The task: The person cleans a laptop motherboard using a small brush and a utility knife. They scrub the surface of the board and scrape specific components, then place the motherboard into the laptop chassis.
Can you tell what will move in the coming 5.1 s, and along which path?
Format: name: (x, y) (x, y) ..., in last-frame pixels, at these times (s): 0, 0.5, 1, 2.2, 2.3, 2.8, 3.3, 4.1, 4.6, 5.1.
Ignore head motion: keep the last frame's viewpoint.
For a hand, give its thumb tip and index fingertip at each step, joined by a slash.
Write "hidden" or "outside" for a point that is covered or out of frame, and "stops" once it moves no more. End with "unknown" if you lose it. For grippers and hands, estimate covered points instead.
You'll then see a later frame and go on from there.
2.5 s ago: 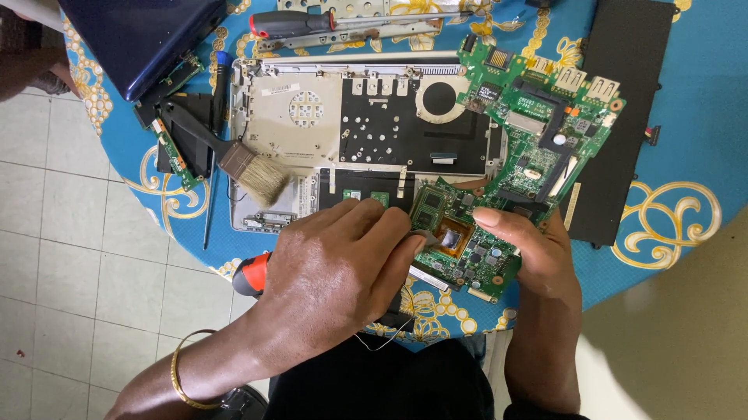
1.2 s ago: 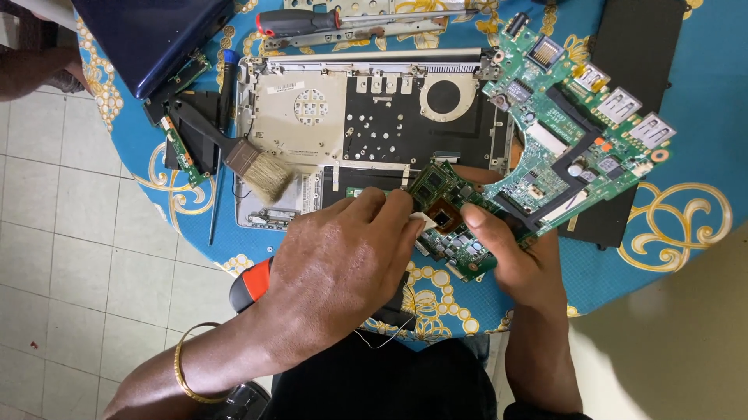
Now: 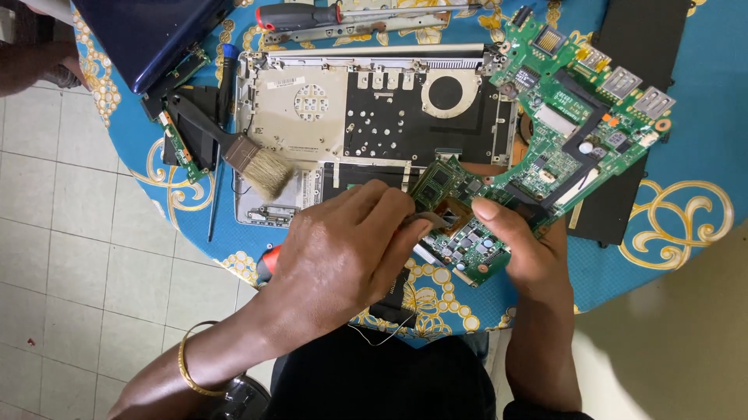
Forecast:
green laptop motherboard: (541, 173) (527, 173) (517, 176) (504, 177) (503, 176) (503, 178) (495, 177) (490, 175) (499, 176) (519, 175)
orange and black utility knife: (272, 261) (271, 230) (273, 227) (283, 243) (284, 243) (289, 245) (288, 248) (301, 255) (275, 245) (267, 264)
left hand: (426, 223)/(399, 228) (430, 222)/(408, 232) (421, 220)/(407, 237) (427, 208)/(427, 238) (425, 214)/(434, 234) (433, 213)/(440, 234) (433, 216)/(438, 234) (432, 221)/(435, 230) (413, 221)/(424, 241) (440, 235)/(409, 238)
right hand: (496, 231)/(486, 208) (508, 228)/(490, 213) (505, 248)/(484, 215) (464, 210)/(463, 173) (463, 210)/(465, 173) (465, 209)/(459, 188) (487, 228)/(467, 212) (453, 200)/(449, 195) (514, 233)/(470, 206) (491, 225)/(478, 203)

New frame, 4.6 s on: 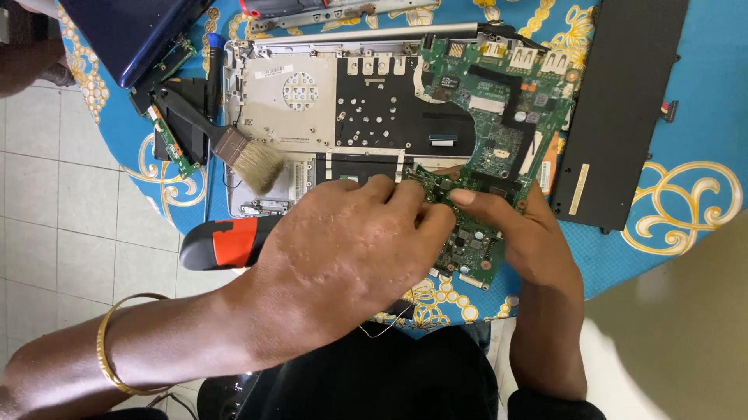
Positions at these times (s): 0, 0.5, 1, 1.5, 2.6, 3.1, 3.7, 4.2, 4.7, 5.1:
green laptop motherboard: (496, 162) (514, 160) (502, 168) (495, 175) (493, 174) (495, 172) (520, 161) (533, 172) stops
orange and black utility knife: (259, 239) (251, 259) (249, 217) (256, 209) (253, 214) (222, 234) (229, 262) stops
left hand: (403, 211)/(414, 232) (430, 225)/(398, 229) (436, 223)/(401, 232) (409, 208)/(412, 235) (421, 202)/(413, 227) (413, 216)/(381, 229) (402, 189)/(375, 208) (398, 174)/(366, 190) (397, 170)/(371, 188) (398, 170)/(373, 181)
right hand: (512, 221)/(466, 194) (486, 214)/(472, 191) (482, 207)/(475, 186) (496, 232)/(487, 207) (414, 177)/(381, 203) (489, 218)/(479, 204) (443, 223)/(445, 155) (426, 214)/(450, 134) stops

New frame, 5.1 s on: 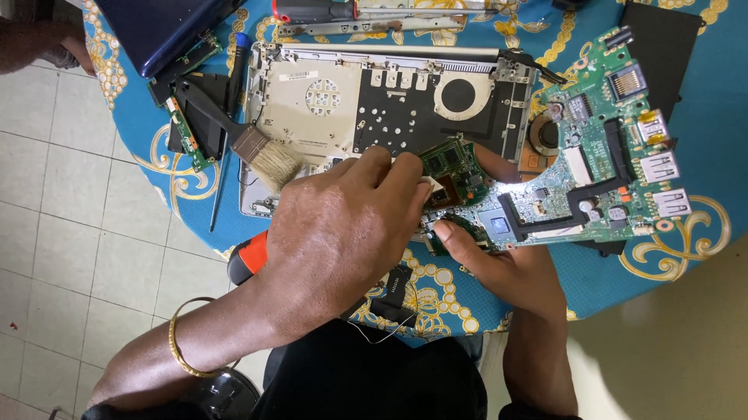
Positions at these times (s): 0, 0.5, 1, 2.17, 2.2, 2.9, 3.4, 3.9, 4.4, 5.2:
green laptop motherboard: (552, 196) (544, 177) (543, 184) (540, 185) (541, 185) (539, 191) (542, 192) (539, 184) (540, 182) (545, 182)
orange and black utility knife: (255, 253) (252, 245) (261, 222) (257, 228) (257, 228) (252, 235) (255, 236) (259, 235) (261, 237) (257, 252)
left hand: (425, 181)/(400, 190) (416, 214)/(393, 217) (405, 199)/(395, 214) (401, 197)/(393, 210) (399, 197)/(393, 208) (388, 192)/(392, 208) (393, 193)/(395, 212) (391, 198)/(398, 217) (391, 199)/(398, 221) (394, 196)/(398, 215)
right hand: (443, 225)/(470, 148) (448, 226)/(464, 157) (445, 231)/(463, 159) (445, 231)/(464, 160) (444, 231)/(463, 161) (441, 225)/(446, 158) (444, 227)/(454, 157) (448, 231)/(474, 155) (445, 233)/(466, 161) (447, 232)/(469, 159)

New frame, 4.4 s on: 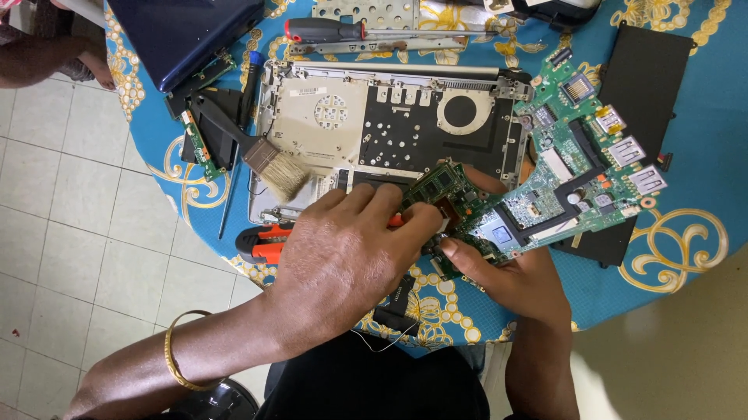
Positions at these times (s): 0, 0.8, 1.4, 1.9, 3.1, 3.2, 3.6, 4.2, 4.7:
green laptop motherboard: (538, 194) (542, 193) (539, 192) (536, 192) (537, 200) (536, 200) (537, 208) (540, 210) (542, 194)
orange and black utility knife: (272, 243) (268, 256) (265, 270) (264, 269) (257, 283) (256, 283) (255, 282) (252, 283) (343, 217)
left hand: (396, 208)/(403, 229) (398, 206)/(402, 223) (393, 221)/(401, 229) (383, 219)/(402, 226) (375, 233)/(393, 242) (378, 227)/(391, 239) (412, 235)/(392, 232) (414, 231)/(389, 230) (387, 217)/(373, 212)
right hand: (447, 242)/(467, 173) (449, 241)/(470, 172) (448, 242)/(466, 174) (448, 245)/(466, 176) (449, 248)/(463, 184) (448, 247)/(462, 183) (446, 241)/(450, 191) (443, 240)/(447, 175) (454, 244)/(463, 180)

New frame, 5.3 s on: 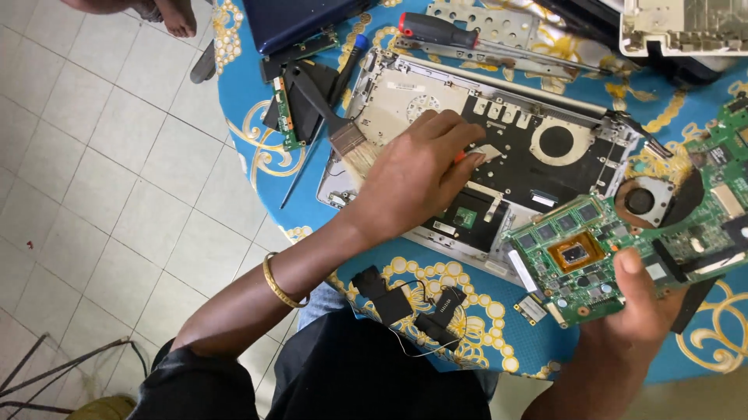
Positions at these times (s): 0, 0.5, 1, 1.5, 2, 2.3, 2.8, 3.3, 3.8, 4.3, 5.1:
green laptop motherboard: (660, 243) (622, 238) (625, 232) (619, 238) (623, 242) (617, 235) (642, 238) (637, 234) (641, 231) (631, 230) (629, 232)
orange and black utility knife: (463, 157) (426, 186) stops
small paintbrush with black handle: (342, 132) (332, 126) (491, 260) (507, 256) (497, 256) (488, 279) (486, 226) (507, 242) (490, 247) (485, 256) (463, 296)
left hand: (479, 156)/(481, 136) (324, 124)/(347, 108) (438, 275)/(496, 250) (455, 268)/(516, 249) (438, 272)/(500, 232) (433, 291)/(508, 281) (436, 247)/(509, 230) (476, 263)/(535, 250) (452, 259)/(514, 253) (466, 266)/(496, 256) (413, 293)/(459, 275)
right hand: (625, 268)/(620, 250) (602, 259)/(639, 205) (615, 263)/(609, 236) (621, 252)/(603, 242) (620, 267)/(631, 255) (610, 261)/(617, 252) (630, 241)/(604, 207) (619, 245)/(621, 230) (639, 231)/(613, 214) (632, 254)/(640, 246) (640, 257)/(639, 235)

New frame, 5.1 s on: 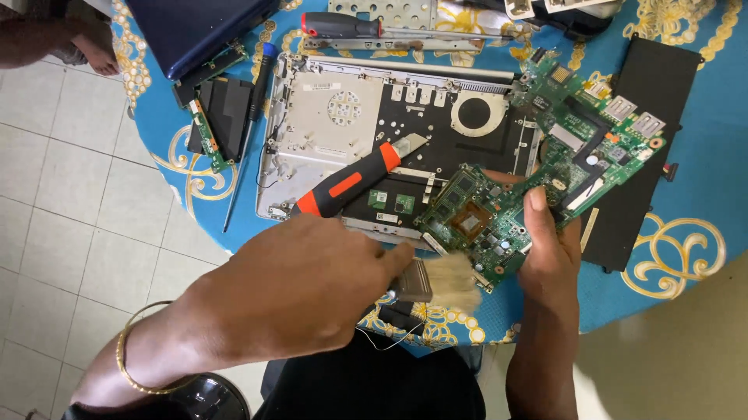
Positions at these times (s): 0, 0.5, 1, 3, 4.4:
green laptop motherboard: (548, 184) (547, 189) (535, 194) (602, 182) outside
small paintbrush with black handle: (404, 280) (423, 208) (478, 207) hidden outside
left hand: (343, 289)/(389, 261) (347, 251)/(399, 197) (433, 228)/(467, 192) outside (146, 95)/(149, 100)
right hand: (557, 206)/(561, 185) (536, 225)/(552, 194) (465, 232)/(490, 178) (585, 187)/(638, 208) outside

